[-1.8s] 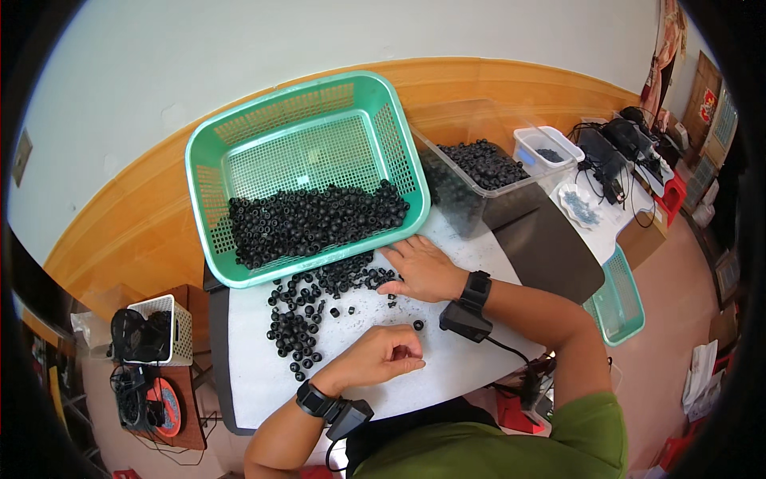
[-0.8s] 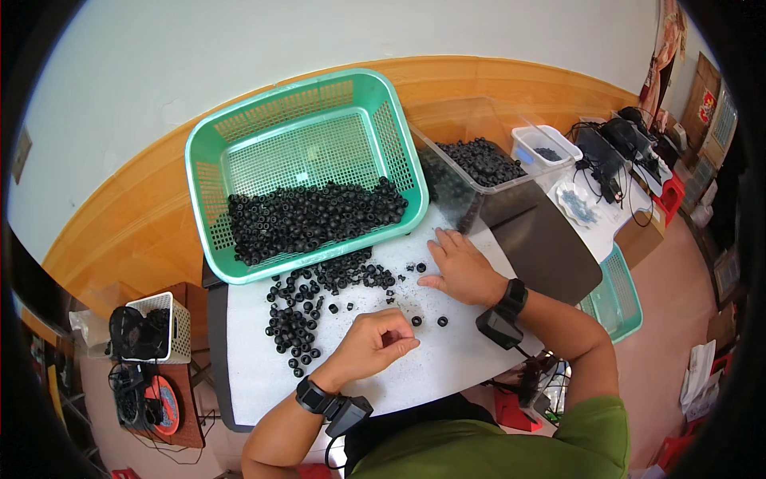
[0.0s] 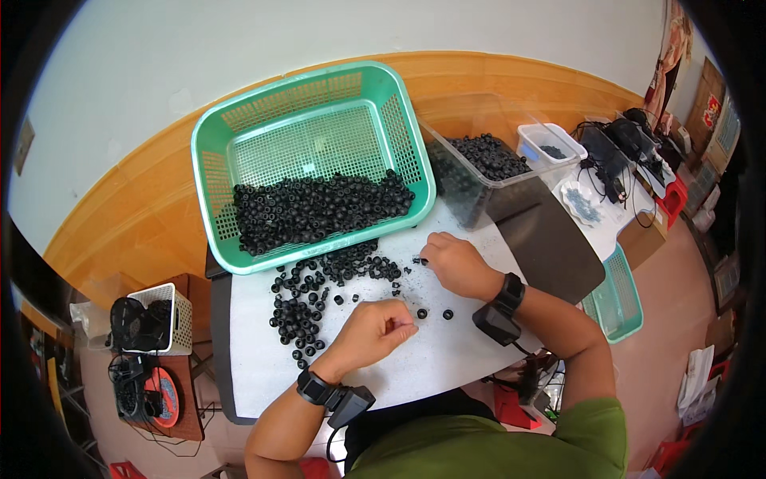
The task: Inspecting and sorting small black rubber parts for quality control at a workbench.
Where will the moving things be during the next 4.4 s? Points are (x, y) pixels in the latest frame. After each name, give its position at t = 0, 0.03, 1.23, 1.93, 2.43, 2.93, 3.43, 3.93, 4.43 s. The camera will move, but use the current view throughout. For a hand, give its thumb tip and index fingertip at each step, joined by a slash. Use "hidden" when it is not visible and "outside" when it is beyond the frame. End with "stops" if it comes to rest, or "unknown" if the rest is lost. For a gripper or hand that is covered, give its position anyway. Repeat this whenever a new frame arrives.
black rubber ring: (424, 261) (424, 261) (391, 298) (397, 299) (393, 296) (391, 295) (384, 289) stops
left hand: (413, 331)/(405, 330) (411, 326)/(403, 326) (394, 306)/(393, 295) (398, 307)/(400, 294) (397, 304)/(397, 292) (396, 302)/(394, 293) (388, 297)/(387, 288) stops
right hand: (434, 264)/(428, 258) (432, 265)/(427, 258) (464, 245)/(457, 226) (456, 241)/(457, 238) (418, 276)/(421, 273) (400, 294)/(401, 290) (425, 254)/(423, 251) (420, 260)/(423, 257) (422, 260)/(422, 259)

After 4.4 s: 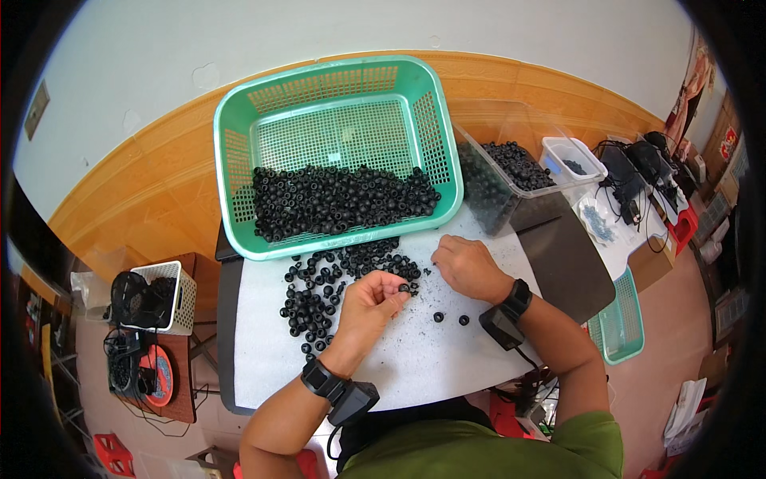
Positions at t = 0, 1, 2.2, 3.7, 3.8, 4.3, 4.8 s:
black rubber ring: (405, 287) (413, 296) (414, 300) (417, 306) (419, 304) hidden hidden
small black rubber insert: (434, 265) (419, 288) hidden hidden hidden hidden hidden
left hand: (407, 294)/(407, 285) (415, 303)/(414, 292) (417, 307)/(413, 301) (421, 313)/(418, 306) (423, 310)/(421, 300) (374, 267)/(379, 264) (379, 272)/(385, 273)
right hand: (443, 262)/(443, 261) (429, 296)/(422, 289) (424, 306)/(422, 292) (423, 314)/(432, 310) (426, 311)/(433, 307) (540, 159)/(545, 143) (423, 280)/(422, 272)

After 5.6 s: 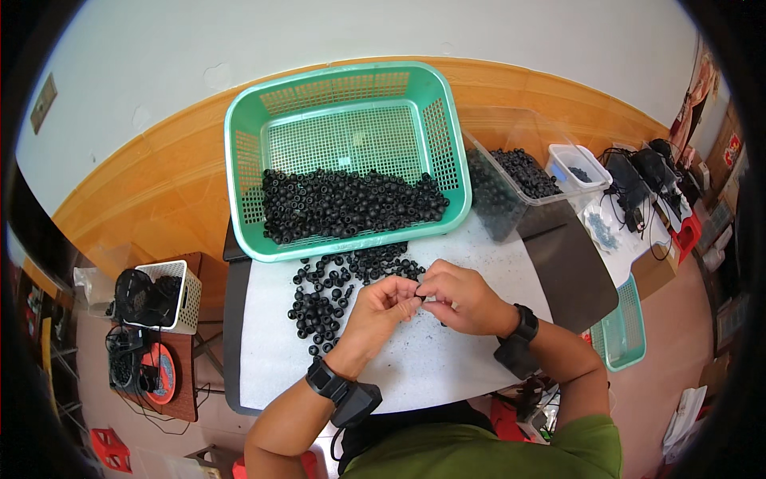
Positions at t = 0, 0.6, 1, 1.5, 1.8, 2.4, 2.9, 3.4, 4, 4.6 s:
left hand: (418, 299)/(422, 289) (419, 308)/(416, 299) (417, 309)/(416, 299) (408, 302)/(406, 294) (411, 299)/(411, 291) (416, 307)/(418, 297) (413, 297)/(412, 289) (422, 308)/(422, 299) (424, 313)/(424, 304) (426, 316)/(425, 306)
right hand: (429, 303)/(426, 293) (427, 301)/(430, 294) (427, 306)/(429, 299) (453, 280)/(456, 278) (449, 262)/(450, 257) (428, 300)/(436, 296) (445, 285)/(449, 277) (442, 297)/(441, 289) (443, 308)/(442, 302) (434, 302)/(432, 298)

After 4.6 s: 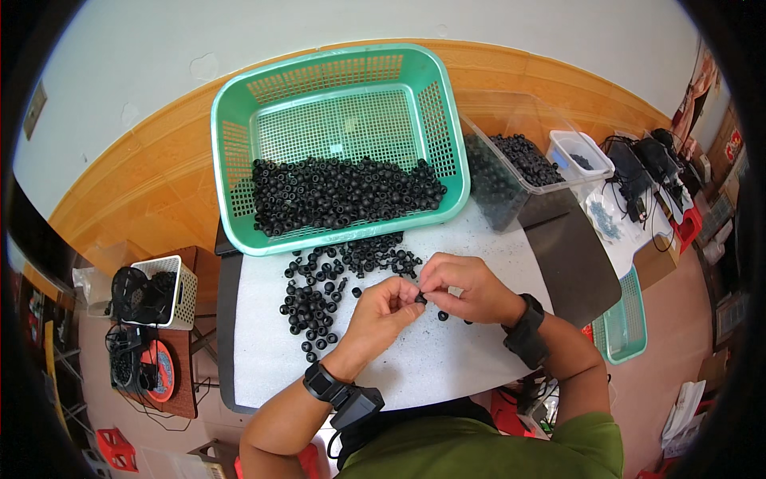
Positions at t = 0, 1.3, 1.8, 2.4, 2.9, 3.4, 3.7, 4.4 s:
left hand: (422, 310)/(422, 299) (417, 300)/(416, 293) (422, 309)/(422, 299) (370, 260)/(374, 259) (370, 263)/(375, 263) (373, 263)/(380, 265) (377, 264)/(382, 268) (404, 303)/(405, 294)
right hand: (431, 296)/(429, 292) (423, 308)/(420, 289) (427, 313)/(426, 302) (548, 154)/(552, 140) (419, 262)/(412, 251) (411, 254)/(414, 252) (410, 258)/(414, 254) (445, 286)/(441, 283)

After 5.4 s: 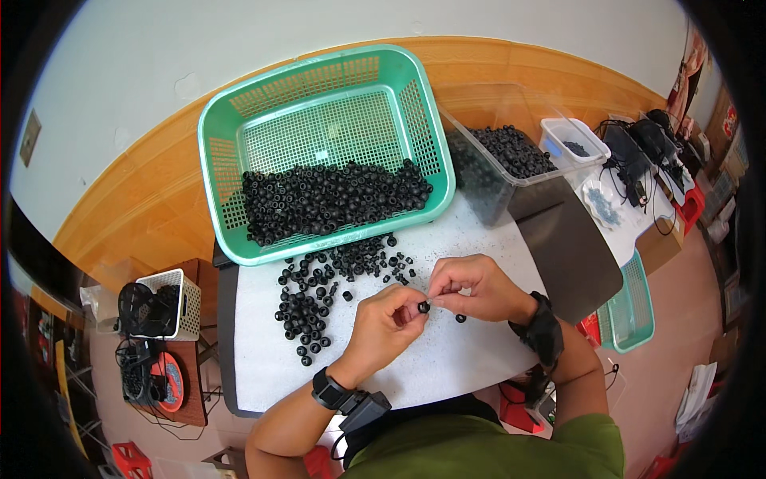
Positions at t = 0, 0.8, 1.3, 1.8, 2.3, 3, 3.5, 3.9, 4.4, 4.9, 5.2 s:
black rubber ring: (424, 307) (417, 309) (417, 303) (398, 284) (397, 281) (397, 283) (409, 295) (407, 296) (406, 297) (419, 281) hidden
left hand: (424, 317)/(425, 303) (420, 317)/(412, 308) (420, 312)/(422, 300) (400, 291)/(399, 282) (399, 290)/(398, 281) (396, 289)/(397, 281) (410, 305)/(410, 296) (411, 307)/(410, 298) (407, 301)/(407, 298) (413, 298)/(413, 292) (405, 291)/(404, 285)
right hand: (441, 301)/(436, 297) (428, 308)/(426, 302) (427, 302)/(424, 296) (438, 274)/(430, 266) (430, 284)/(414, 268) (421, 282)/(414, 276) (422, 294)/(417, 290) (419, 295)/(412, 288) (414, 306)/(409, 290) (430, 284)/(430, 284) (535, 151)/(540, 122)

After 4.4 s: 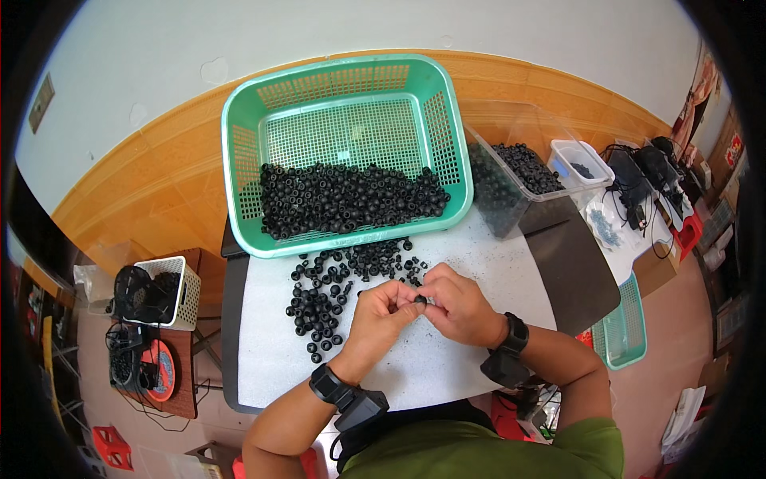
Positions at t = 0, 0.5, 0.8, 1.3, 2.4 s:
black rubber ring: (420, 299) (437, 283) hidden hidden hidden
left hand: (422, 303)/(422, 301) (428, 301)/(428, 295) (420, 293)/(419, 288) (408, 283)/(409, 283) (455, 347)/(452, 336)
right hand: (428, 309)/(425, 293) (447, 288)/(448, 287) (551, 170)/(558, 143) unknown

